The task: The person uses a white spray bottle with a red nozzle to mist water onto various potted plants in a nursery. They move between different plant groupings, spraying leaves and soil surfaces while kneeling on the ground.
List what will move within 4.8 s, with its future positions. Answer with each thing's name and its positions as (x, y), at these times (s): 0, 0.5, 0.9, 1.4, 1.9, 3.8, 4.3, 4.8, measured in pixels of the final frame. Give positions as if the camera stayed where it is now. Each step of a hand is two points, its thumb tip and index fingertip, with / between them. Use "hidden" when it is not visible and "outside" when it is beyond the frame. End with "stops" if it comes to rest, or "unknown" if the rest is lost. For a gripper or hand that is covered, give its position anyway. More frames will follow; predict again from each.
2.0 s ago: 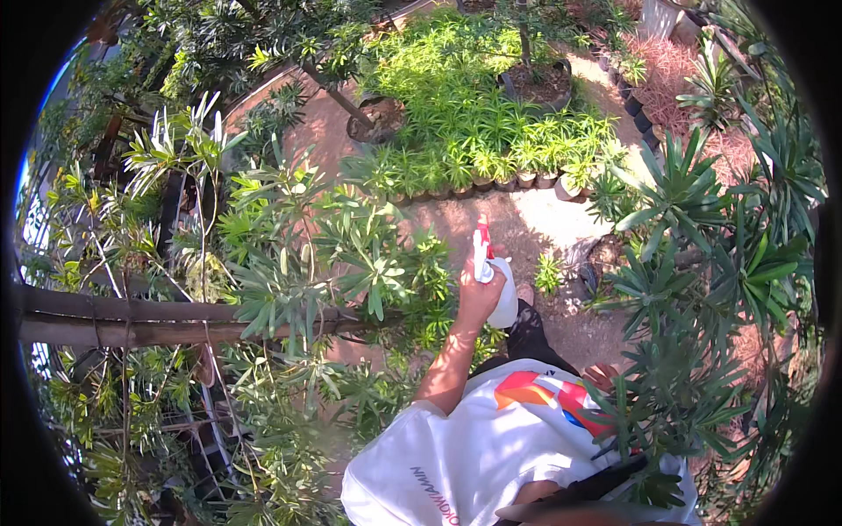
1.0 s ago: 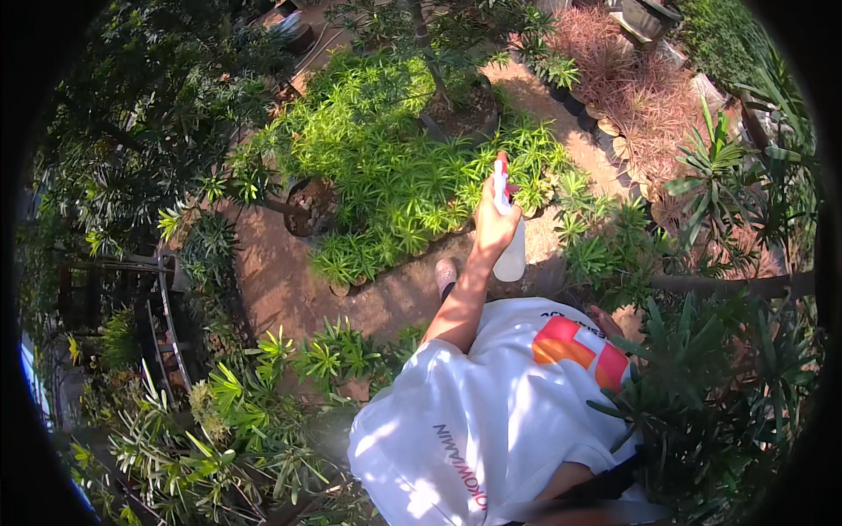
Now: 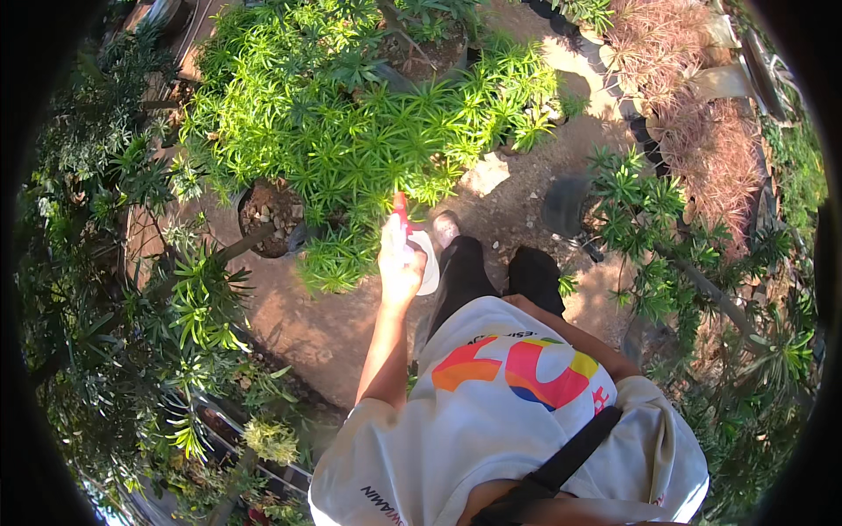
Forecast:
white spray bottle with red nozzle: (421, 256) (438, 246) (453, 216) (402, 218) (433, 230) (490, 212) (490, 211) (496, 208)
left hand: (415, 252)/(397, 211) (439, 255)/(428, 224) (441, 215)/(417, 194) (382, 208)/(359, 203) (416, 213)/(400, 204) (483, 214)/(494, 207) (485, 212)/(492, 204) (490, 210)/(498, 204)
right hand: (494, 311)/(491, 310) (489, 342)/(488, 348) (486, 236)/(482, 242) (415, 198)/(406, 213) (433, 218)/(428, 226) (475, 204)/(467, 190) (474, 199)/(468, 184) (485, 179)/(479, 174)

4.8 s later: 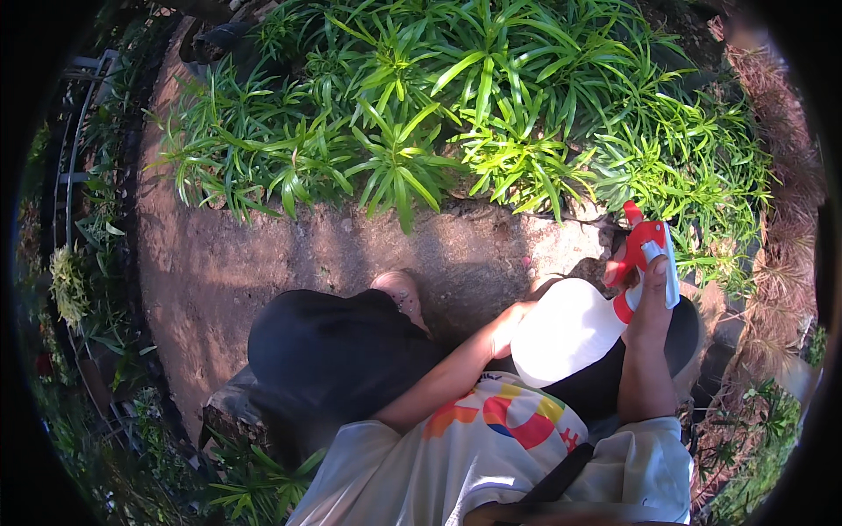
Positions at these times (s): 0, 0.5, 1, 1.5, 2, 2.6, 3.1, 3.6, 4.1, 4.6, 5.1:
white spray bottle with red nozzle: (579, 326) (595, 329) (621, 311) (653, 247) (596, 214) (549, 244) (654, 257) (700, 317) (721, 379) (677, 369) (663, 378)
left hand: (547, 311)/(564, 314) (561, 320)/(572, 321) (557, 275)/(572, 283) (557, 226)/(590, 232) (510, 221)/(547, 217) (518, 215)/(549, 217) (584, 229)/(602, 251) (645, 268)/(648, 292) (676, 361)/(668, 324) (668, 342)/(670, 365) (657, 357)/(660, 380)
right hand: (661, 256)/(632, 235) (688, 260)/(661, 241) (733, 278)/(701, 236) (777, 168)/(725, 132) (702, 95)/(644, 95) (580, 159)/(594, 121) (748, 179)/(723, 180) (794, 299)/(772, 267) (784, 389)/(770, 366) (749, 327)/(735, 314) (727, 317)/(707, 303)

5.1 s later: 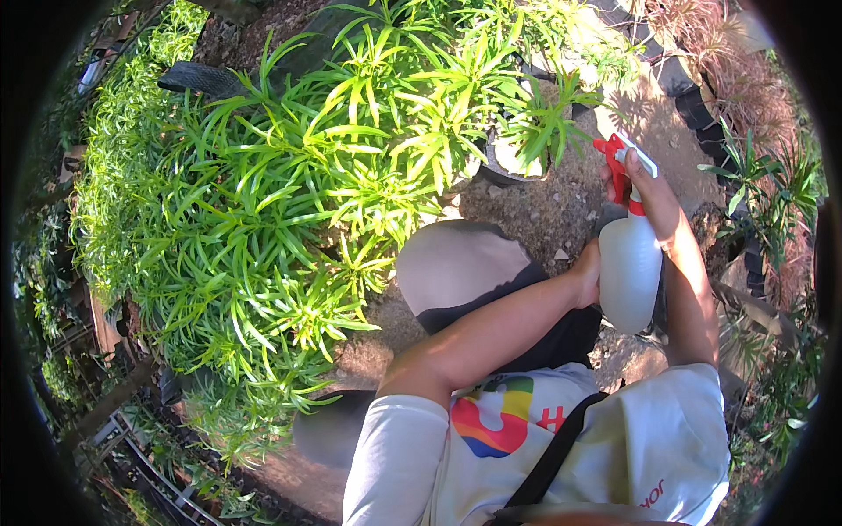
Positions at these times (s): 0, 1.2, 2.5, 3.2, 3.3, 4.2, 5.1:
white spray bottle with red nozzle: (630, 259) (614, 198) (609, 98) (639, 178) (638, 173) (620, 178) (594, 185)
left hand: (614, 234)/(640, 245) (577, 149)/(611, 165) (566, 101)/(585, 102) (616, 152)/(612, 170) (615, 148)/(607, 162) (598, 154)/(579, 171) (557, 150)/(569, 174)
right hand: (629, 147)/(602, 145) (665, 91)/(637, 71) outside (694, 96)/(660, 95) (688, 89)/(652, 87) (671, 126)/(640, 123) (643, 106)/(610, 107)

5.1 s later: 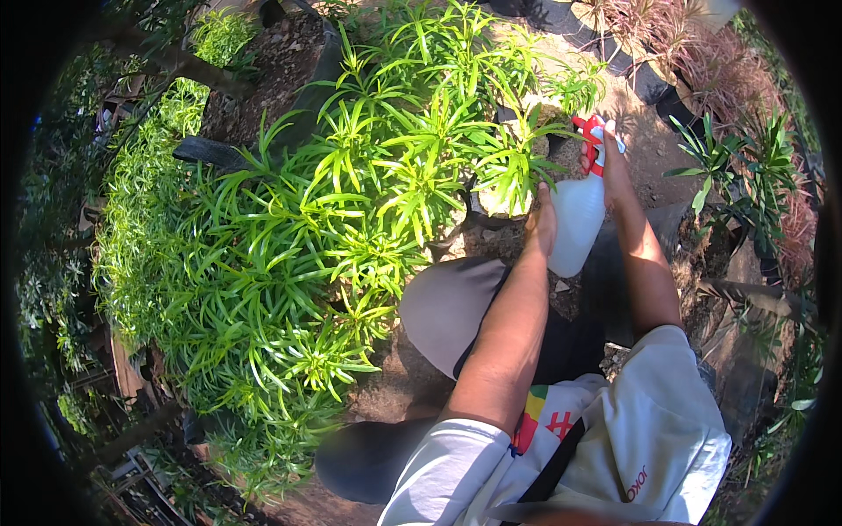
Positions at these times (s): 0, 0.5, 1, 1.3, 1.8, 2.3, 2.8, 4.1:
white spray bottle with red nozzle: (579, 213) (618, 189) (591, 164) (590, 148) (548, 100) (489, 76) (558, 160) (386, 312)
left hand: (541, 185)/(559, 206) (600, 181)/(581, 188) (563, 160)/(568, 170) (556, 145)/(563, 153) (516, 113)/(541, 121) (460, 111)/(481, 94) (539, 190)/(556, 169) (425, 301)/(427, 247)
right hand: (609, 124)/(580, 133) (673, 109)/(639, 107) (603, 59)/(571, 74) (599, 35)/(564, 44) outside outside (432, 29)/(440, 73) (222, 360)/(279, 317)

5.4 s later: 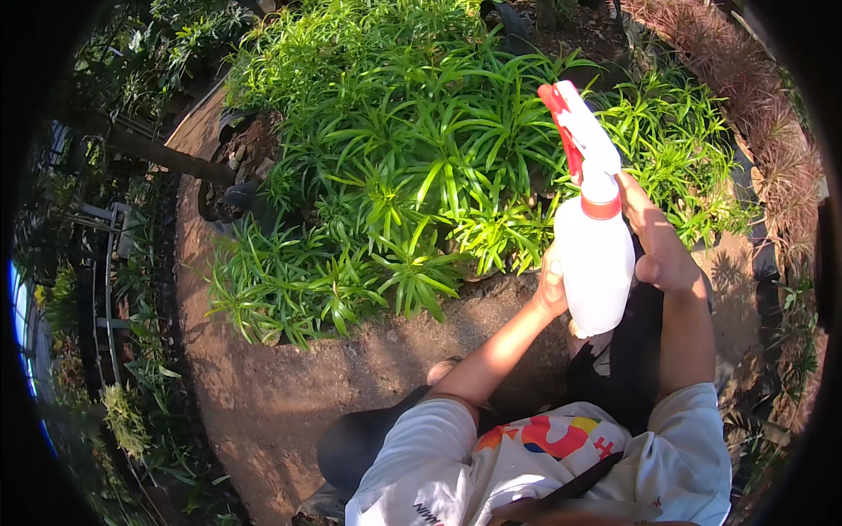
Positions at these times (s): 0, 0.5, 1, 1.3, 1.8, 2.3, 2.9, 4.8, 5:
white spray bottle with red nozzle: (595, 243) (526, 217) (462, 345) (475, 357) (492, 359) (509, 344) (526, 316) (388, 310) (401, 335)
left hand: (557, 266)/(581, 224) (506, 256)/(446, 177) (399, 288)/(409, 275) (444, 301)/(419, 279) (464, 276)/(462, 259) (525, 247)/(507, 227) (536, 221)/(504, 195) (306, 221)/(319, 213) (315, 246)/(330, 240)
right hand: (652, 273)/(600, 154) (589, 325)/(544, 193) (496, 316)/(451, 329) (510, 325)/(483, 330) (514, 330)/(489, 347) (524, 327)/(499, 344) (536, 288)/(507, 308) (423, 276)/(405, 279) (429, 302)/(412, 315)

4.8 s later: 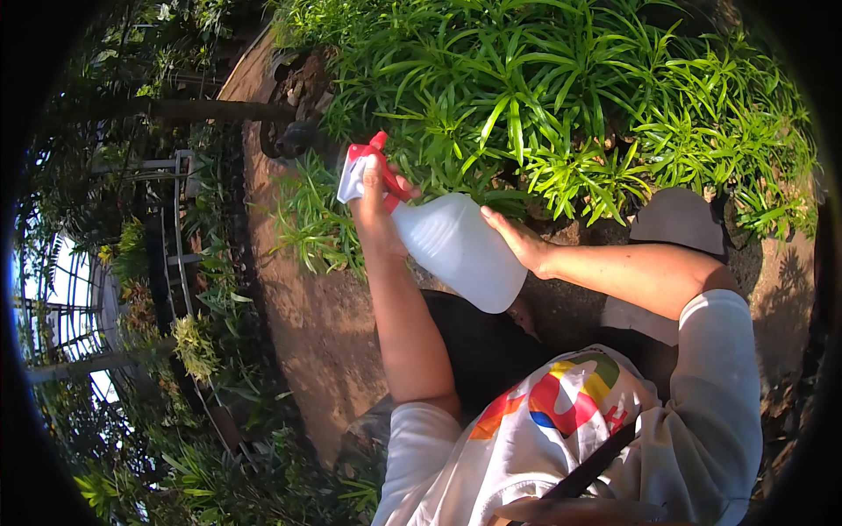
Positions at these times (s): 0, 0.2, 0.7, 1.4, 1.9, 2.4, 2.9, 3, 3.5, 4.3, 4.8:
white spray bottle with red nozzle: (447, 242) (458, 269) (514, 303) (363, 322) (359, 289) (410, 252) (513, 175) (507, 158) (438, 158) (498, 202) (320, 180)
left hand: (360, 157)/(377, 145) (370, 182)/(389, 172) (442, 249)/(453, 241) (259, 292)/(282, 272) (264, 262)/(285, 244) (289, 274)/(322, 233) (477, 192)/(525, 156) (482, 185)/(524, 151) (470, 181)/(490, 147) (530, 212)/(556, 178) (369, 200)/(384, 156)
right hand: (485, 209)/(470, 209) (490, 237)/(475, 245) (545, 270)/(524, 288) (383, 282)/(400, 297) (372, 250)/(380, 266) (406, 226)/(385, 239) (528, 175)/(489, 99) (514, 162)/(487, 59) (254, 110)/(305, 104) (318, 200)/(384, 191) (204, 210)/(244, 197)

